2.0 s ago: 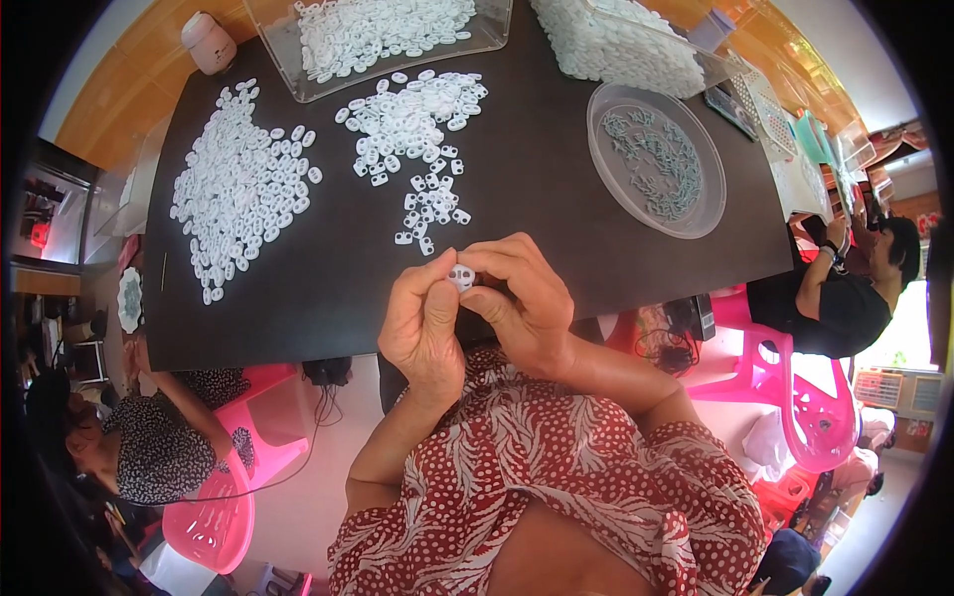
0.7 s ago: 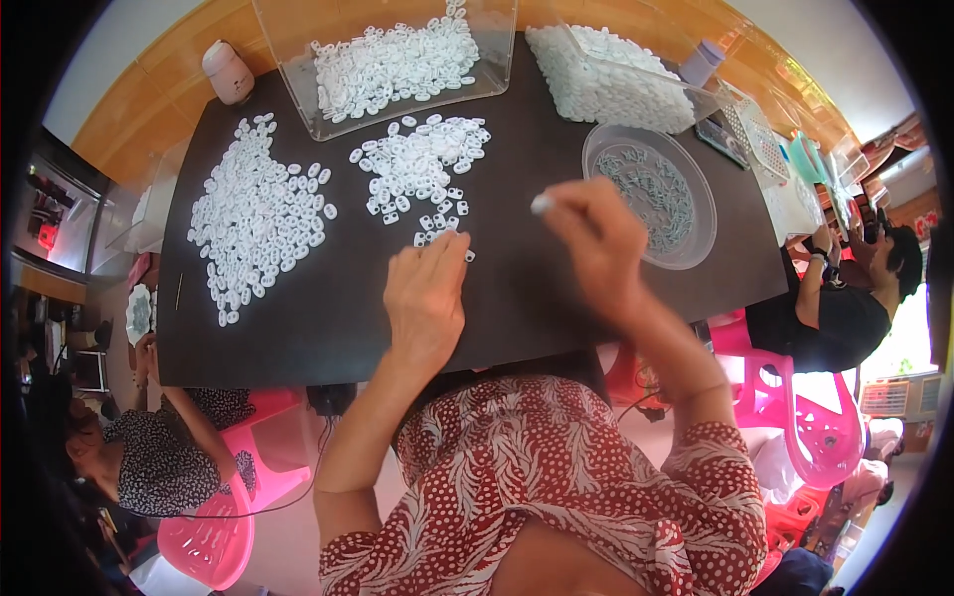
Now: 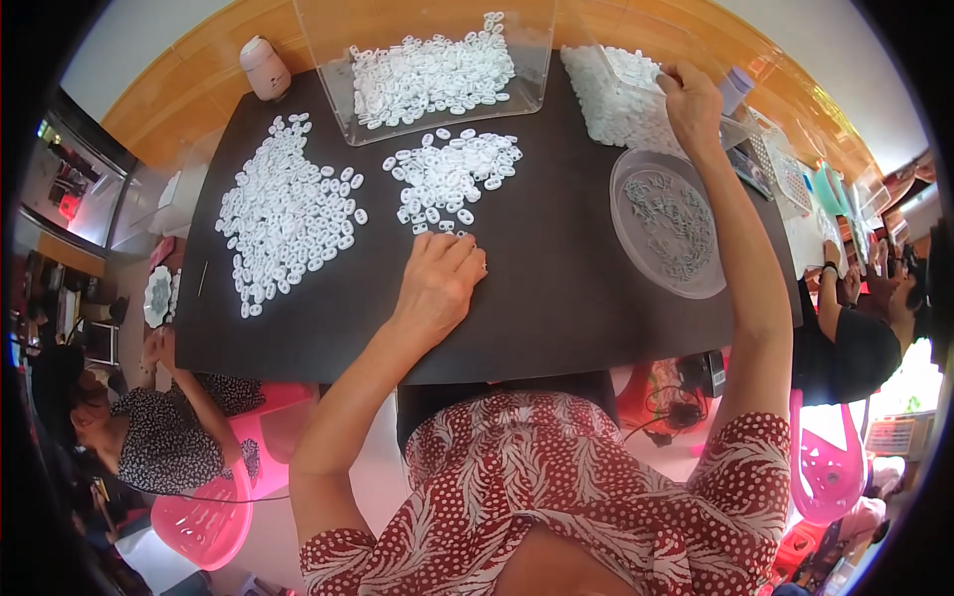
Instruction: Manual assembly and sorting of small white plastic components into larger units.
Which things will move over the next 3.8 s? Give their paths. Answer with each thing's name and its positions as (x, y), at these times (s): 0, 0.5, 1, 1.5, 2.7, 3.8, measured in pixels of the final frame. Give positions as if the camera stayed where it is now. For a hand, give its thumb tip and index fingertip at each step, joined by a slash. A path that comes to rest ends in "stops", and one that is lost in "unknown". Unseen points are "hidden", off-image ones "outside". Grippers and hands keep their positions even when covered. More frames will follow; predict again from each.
small white plastic insert with holes: hidden hidden hidden hidden (469, 259) (506, 310)
left hand: (479, 272)/(482, 251) (430, 223)/(435, 215) (430, 228)/(433, 222) (437, 224)/(437, 222) (464, 266)/(454, 263) (508, 319)/(506, 299)
right hand: (661, 77)/(666, 70) (571, 143)/(567, 135) (461, 217)/(471, 213) (479, 230)/(489, 229) (633, 212)/(631, 204) (627, 207)/(631, 205)

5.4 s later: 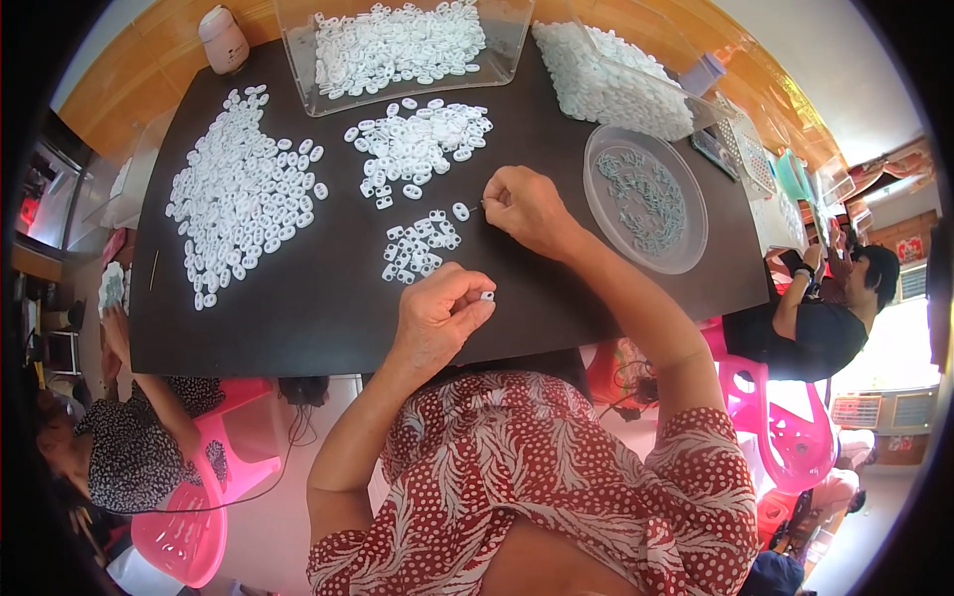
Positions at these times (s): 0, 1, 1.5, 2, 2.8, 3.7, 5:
small white plastic insert with holes: (487, 297) (488, 299) (487, 300) (488, 300) (488, 301) (452, 234) hidden
small metal spring: (480, 206) (472, 191) (466, 193) (463, 191) (456, 199) (459, 224) (453, 213)
left hand: (488, 305)/(488, 288) (489, 308)/(490, 290) (487, 308)/(488, 290) (488, 309)/(489, 292) (488, 309)/(488, 292) (456, 242)/(452, 219) (456, 224)/(450, 222)
right hand: (491, 206)/(495, 200) (489, 191)/(487, 185) (484, 192)/(478, 187) (478, 189)/(476, 187) (465, 189)/(469, 191) (470, 226)/(473, 234) (460, 210)/(468, 224)

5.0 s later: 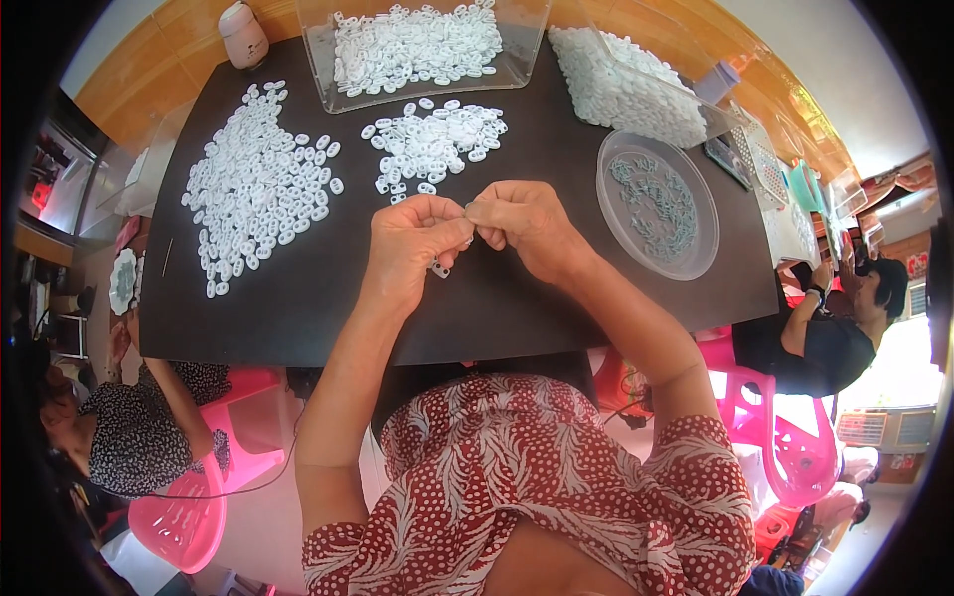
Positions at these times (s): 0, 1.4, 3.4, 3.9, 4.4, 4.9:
small white plastic insert with holes: hidden hidden (445, 237) (438, 248) (437, 251) (436, 257)
small metal spring: (467, 212) (450, 202) hidden (451, 254) stops
left hand: (470, 222)/(464, 220) (446, 213)/(446, 211) (444, 237)/(440, 237) (433, 247)/(439, 246) (433, 251)/(439, 252) (433, 255)/(440, 259)
right hand: (475, 208)/(482, 223) (464, 202)/(466, 213) (460, 257)/(468, 250) (467, 242)/(469, 244) (461, 250)/(462, 254) (455, 256)/(457, 258)

